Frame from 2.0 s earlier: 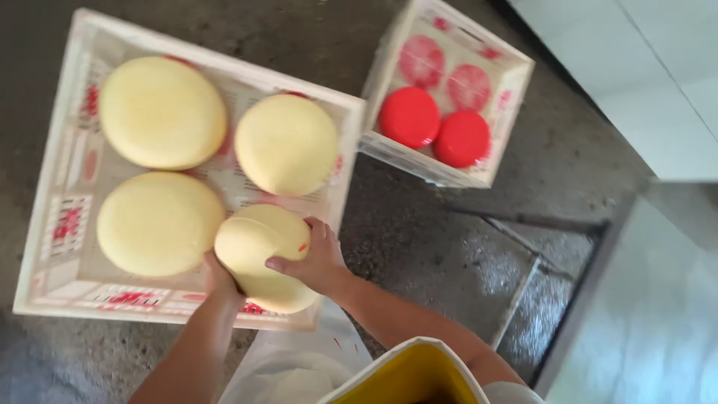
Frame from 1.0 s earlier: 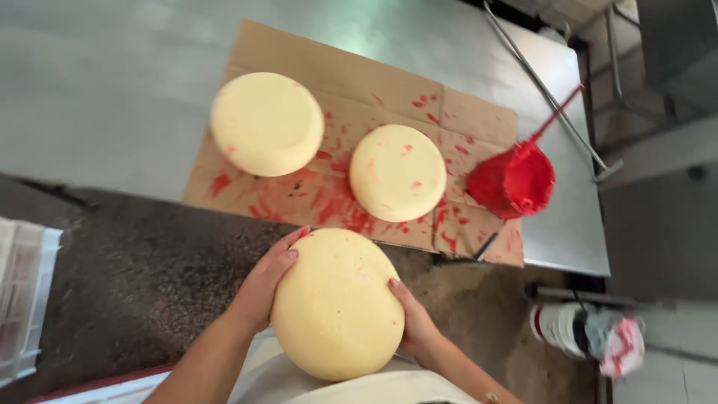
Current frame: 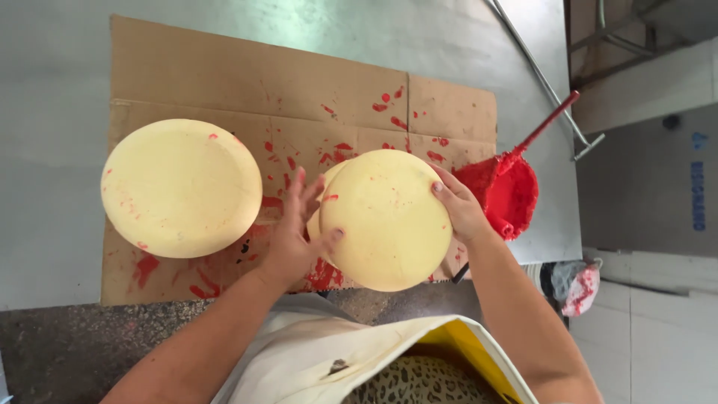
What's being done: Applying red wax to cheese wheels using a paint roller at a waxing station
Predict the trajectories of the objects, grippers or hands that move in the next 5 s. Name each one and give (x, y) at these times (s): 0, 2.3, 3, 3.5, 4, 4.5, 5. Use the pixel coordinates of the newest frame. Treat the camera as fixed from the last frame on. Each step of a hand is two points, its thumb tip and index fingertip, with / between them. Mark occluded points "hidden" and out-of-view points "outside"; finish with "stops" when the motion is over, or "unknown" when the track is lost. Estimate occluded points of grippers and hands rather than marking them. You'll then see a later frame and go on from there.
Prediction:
thin pale strand: hidden (361, 164) (264, 352) hidden hidden hidden hidden
left hand: (345, 235)/(301, 172) (354, 157)/(351, 154) (216, 371)/(216, 355) (108, 391)/(110, 389) unknown

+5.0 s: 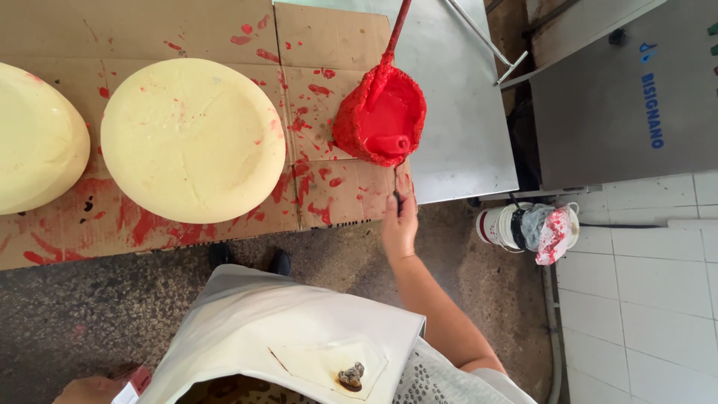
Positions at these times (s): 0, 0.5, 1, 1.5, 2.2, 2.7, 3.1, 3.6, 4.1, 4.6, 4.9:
small red paint roller with black handle: (392, 150) (401, 110) (386, 101) (385, 100) (389, 98) (382, 101) (382, 101) (384, 101) (390, 99) (395, 100) (416, 109)
left hand: (135, 371)/(116, 394) (139, 367)/(123, 377) (143, 372)/(127, 379) (143, 365)/(132, 372) (143, 366)/(130, 387) (148, 362)/(134, 365) (150, 362)/(137, 362) (152, 362)/(140, 359) (154, 357)/(140, 356) (154, 353)/(142, 353) (158, 359)/(144, 357)
right hand: (392, 199)/(391, 201) (417, 149)/(410, 152) (404, 139)/(399, 139) (402, 139)/(398, 139) (403, 137)/(399, 138) (400, 142)/(395, 142) (398, 143)/(394, 142) (399, 145)/(394, 144) (405, 144)/(394, 146) (406, 140)/(393, 146) (427, 154)/(412, 158)

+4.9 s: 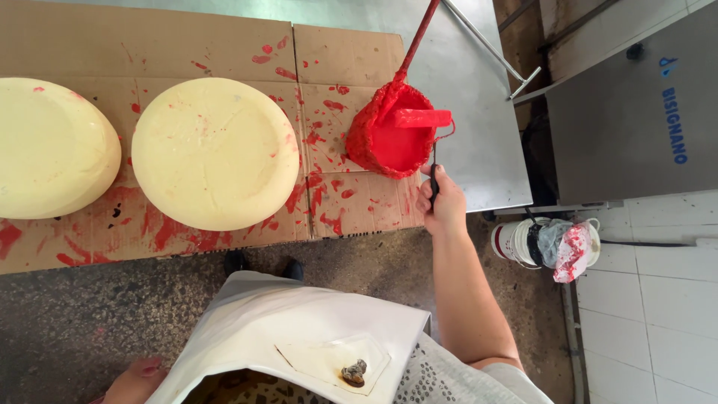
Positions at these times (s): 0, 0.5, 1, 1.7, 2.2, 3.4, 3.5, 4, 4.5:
small red paint roller with black handle: (427, 123) (432, 125) (356, 138) (249, 85) (281, 86) (291, 114) (290, 113) (292, 121) (308, 177)
left hand: (173, 362)/(160, 360) (172, 354)/(162, 351) (168, 364)/(165, 359) (133, 360)/(134, 351) (131, 288)/(125, 265) (196, 236)/(182, 156) (193, 236)/(177, 158) (189, 227)/(175, 159) (216, 228)/(186, 159)
right hand: (438, 167)/(423, 172) (440, 175)/(425, 176) (389, 192)/(366, 195) (303, 131)/(294, 137) (328, 136)/(318, 143) (325, 161)/(309, 169) (325, 161)/(309, 168) (327, 169)/(311, 177) (336, 216)/(322, 223)

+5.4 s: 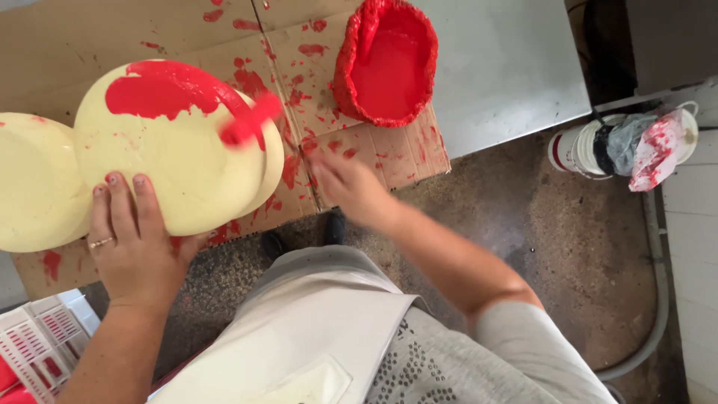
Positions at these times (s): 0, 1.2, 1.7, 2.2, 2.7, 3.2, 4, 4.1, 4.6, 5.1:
small red paint roller with black handle: (256, 119) (281, 163) (271, 136) (228, 102) (155, 53) (230, 74) (266, 158) (269, 153) (270, 163) (217, 64)
left hand: (207, 225)/(139, 179) (194, 239)/(149, 180) (208, 233)/(155, 181) (222, 215)/(163, 178) (212, 224)/(160, 180) (183, 227)/(161, 184) (143, 228)/(79, 188) (118, 211)/(58, 185) (115, 177)/(108, 151) (139, 198)/(135, 185)
right hand: (313, 166)/(304, 162) (320, 203)/(307, 215) (314, 183)/(303, 192) (297, 152)/(290, 145) (237, 91)/(241, 94) (289, 129)/(282, 130) (314, 196)/(305, 198) (314, 192)/(304, 189) (313, 206)/(300, 216) (278, 105)/(271, 128)

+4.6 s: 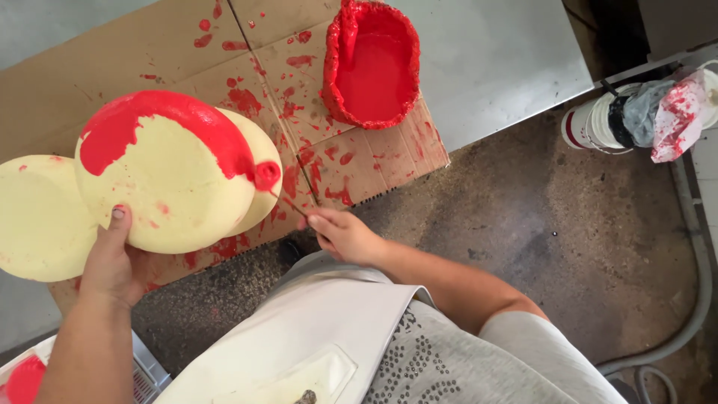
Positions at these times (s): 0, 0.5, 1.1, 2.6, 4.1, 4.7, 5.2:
small red paint roller with black handle: (267, 177) (204, 90) (263, 140) (263, 157) (248, 144) (271, 184) (185, 105)
left hand: (123, 207)/(116, 183) (147, 224)/(145, 212) (145, 219)/(146, 218) (171, 219)/(176, 227) (175, 223)/(171, 230) (168, 256)/(182, 244) (156, 257)/(177, 251)
right hand: (313, 214)/(301, 225) (267, 121)/(263, 144) (309, 187)/(304, 179) (317, 187)/(311, 169) (302, 193)/(297, 171) (315, 230)/(311, 211) (267, 152)/(248, 130)

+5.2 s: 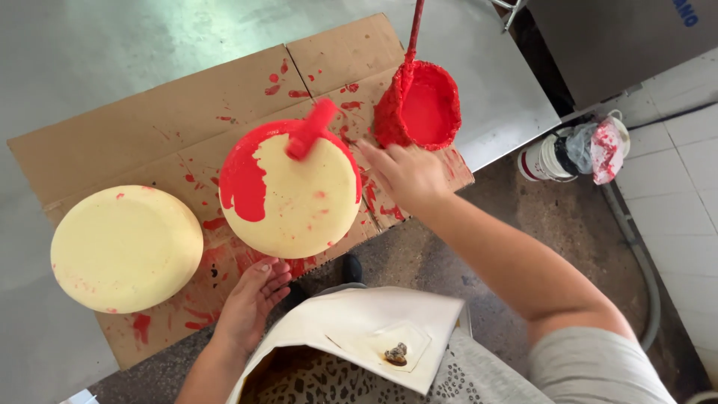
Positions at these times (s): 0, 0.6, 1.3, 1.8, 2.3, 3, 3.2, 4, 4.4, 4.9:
pale yellow cheese wheel: (291, 189) (291, 189) (291, 189) (290, 186) (292, 185) (302, 183) (305, 183) (299, 184) (300, 184) (305, 178)
small red paint roller with black handle: (314, 128) (387, 187) (346, 121) (372, 192) (370, 204) (365, 183) (344, 145) (362, 187) (364, 201) (368, 184)
left hand: (266, 266)/(278, 262) (252, 254)/(259, 247) (245, 274)/(261, 269) (253, 252)/(266, 249) (268, 225)/(268, 216) (293, 228)/(310, 236) (299, 226)/(318, 235) (298, 229)/(315, 234) (294, 233)/(311, 234) (298, 229)/(308, 232)
right hand: (378, 163)/(365, 146) (427, 234)/(417, 232) (383, 159)/(373, 177) (398, 225)/(392, 240) (389, 236)/(389, 251) (392, 215)/(388, 227) (372, 187)/(365, 197) (399, 213)/(397, 207) (402, 217)/(391, 215) (402, 211)/(391, 210)

